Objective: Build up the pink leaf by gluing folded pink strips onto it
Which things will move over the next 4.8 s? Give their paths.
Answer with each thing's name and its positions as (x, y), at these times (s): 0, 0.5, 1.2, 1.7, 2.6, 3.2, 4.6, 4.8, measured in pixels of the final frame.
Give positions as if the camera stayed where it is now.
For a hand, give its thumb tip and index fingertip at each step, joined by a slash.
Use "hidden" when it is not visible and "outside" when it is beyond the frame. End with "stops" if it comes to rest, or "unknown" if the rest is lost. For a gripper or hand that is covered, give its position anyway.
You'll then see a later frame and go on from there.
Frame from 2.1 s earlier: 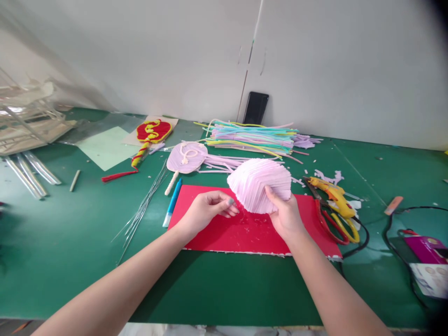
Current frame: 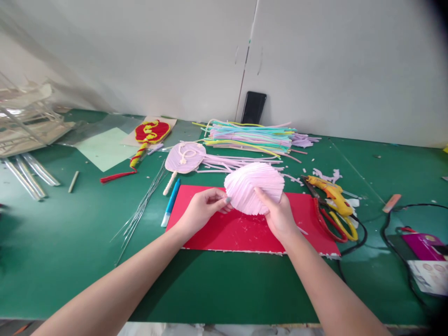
pink pipe-cleaner leaf: (254, 188) (255, 191) (258, 189) (252, 190) (254, 185) (251, 186) (253, 186) (265, 181)
left hand: (231, 198)/(228, 204) (229, 194)/(225, 199) (230, 199)/(227, 205) (235, 208)/(233, 212) (235, 205)/(233, 210) (236, 206)/(234, 211) (238, 211)/(237, 216) (237, 207)/(237, 213)
right hand: (257, 189)/(258, 181) (257, 190)/(256, 179) (260, 187)/(260, 176) (254, 190)/(252, 178) (253, 189)/(255, 178) (249, 191)/(251, 179) (252, 189)/(254, 178) (265, 184)/(268, 171)

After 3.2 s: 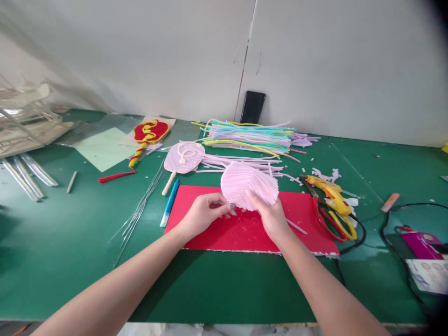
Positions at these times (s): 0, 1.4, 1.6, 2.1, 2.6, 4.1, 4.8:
pink pipe-cleaner leaf: (249, 186) (251, 186) (263, 181) (269, 179) (268, 179) (257, 185) (259, 185)
left hand: (234, 206)/(233, 211) (237, 210)/(235, 215) (235, 207)/(236, 213) (233, 209)/(231, 213) (231, 211)/(229, 214) (228, 197)/(218, 200) (229, 219)/(223, 219)
right hand: (247, 190)/(249, 179) (251, 189)/(253, 177) (264, 184)/(267, 171) (269, 182)/(271, 171) (268, 182)/(269, 173) (259, 186)/(258, 179) (261, 189)/(255, 190)

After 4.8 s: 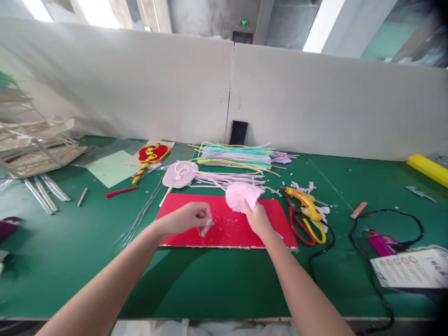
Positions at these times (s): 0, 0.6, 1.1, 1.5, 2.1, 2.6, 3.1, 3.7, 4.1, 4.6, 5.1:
pink pipe-cleaner leaf: (244, 197) (255, 199) (259, 195) (255, 189) (230, 214) stops
pink pipe-cleaner strip: (272, 221) (272, 221) (272, 221) (272, 221) (272, 221) (272, 221) (272, 221) (272, 221) (258, 205) (243, 178) (234, 181)
left hand: (213, 223)/(209, 224) (201, 205)/(199, 209) (134, 226)/(145, 208) (143, 219)/(146, 214) (138, 215)/(140, 217) (144, 211)/(142, 203) (141, 217)/(141, 210) (161, 211)/(153, 194) (220, 220)/(220, 200) (224, 219)/(224, 203) (208, 208)/(215, 199)
right hand: (243, 200)/(241, 202) (256, 203)/(254, 203) (259, 200)/(261, 194) (257, 193)/(258, 186) (235, 200)/(228, 189) (229, 194)/(217, 184) (206, 205)/(199, 200) (263, 207)/(262, 204) (267, 213)/(267, 215) (269, 188)/(265, 190) (253, 187)/(252, 190)

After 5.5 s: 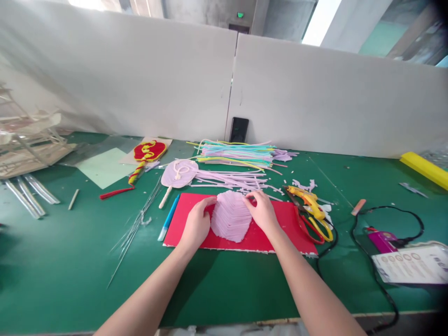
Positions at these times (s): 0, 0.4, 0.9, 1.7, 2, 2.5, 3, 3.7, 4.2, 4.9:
pink pipe-cleaner leaf: (232, 217) (238, 212) (235, 221) (229, 243) (227, 242) (227, 240) stops
left hand: (205, 216)/(217, 199) (218, 202)/(217, 190) (226, 212)/(229, 200) (226, 208)/(228, 207) (226, 208)/(224, 210) (216, 197)/(224, 202) (223, 206)/(225, 207) (209, 204)/(217, 194) (208, 208)/(217, 197) (214, 206)/(218, 196)
right hand: (245, 199)/(246, 200) (252, 192)/(254, 192) (250, 194)/(245, 194) (237, 210)/(235, 212) (237, 209)/(234, 210) (237, 207)/(235, 209) (239, 203)/(236, 207) (250, 197)/(247, 198) stops

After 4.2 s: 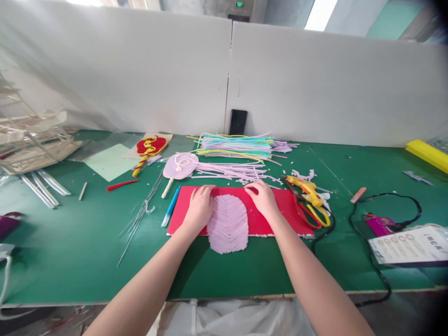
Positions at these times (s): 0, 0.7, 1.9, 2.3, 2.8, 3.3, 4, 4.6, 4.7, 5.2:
pink pipe-cleaner strip: hidden hidden hidden hidden hidden hidden (235, 169) (242, 161) (244, 159) (241, 140)
left hand: (208, 197)/(217, 187) (214, 195)/(218, 186) (220, 199)/(219, 189) (220, 199)/(219, 188) (220, 198)/(219, 188) (219, 198)/(218, 188) (212, 168)/(215, 168) (220, 162)/(221, 166) (220, 159)/(222, 162) (213, 150)/(213, 147)
right hand: (248, 189)/(245, 188) (246, 188)/(244, 187) (237, 193)/(239, 195) (240, 188)/(244, 193) (258, 183)/(257, 181) (252, 185)/(253, 189) (262, 183)/(260, 175) (261, 182)/(259, 176) (262, 181)/(259, 175) (272, 183)/(265, 175)

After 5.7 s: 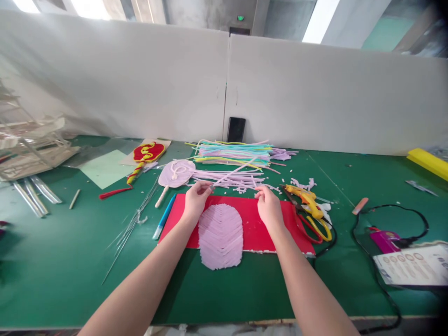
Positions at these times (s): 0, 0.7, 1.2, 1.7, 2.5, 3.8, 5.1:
pink pipe-cleaner strip: (233, 172) (237, 161) (291, 188) (281, 191) (279, 195) (258, 204) (264, 205)
left hand: (211, 188)/(210, 184) (211, 189)/(212, 184) (210, 187)/(211, 192) (208, 192)/(214, 187) (208, 191)/(213, 188) (222, 205)/(224, 202) (224, 206)/(224, 207)
right hand: (263, 197)/(254, 191) (253, 192)/(249, 186) (256, 186)/(250, 190) (256, 187)/(249, 193) (251, 190)/(247, 193) (232, 203)/(229, 203) (231, 206)/(230, 206)

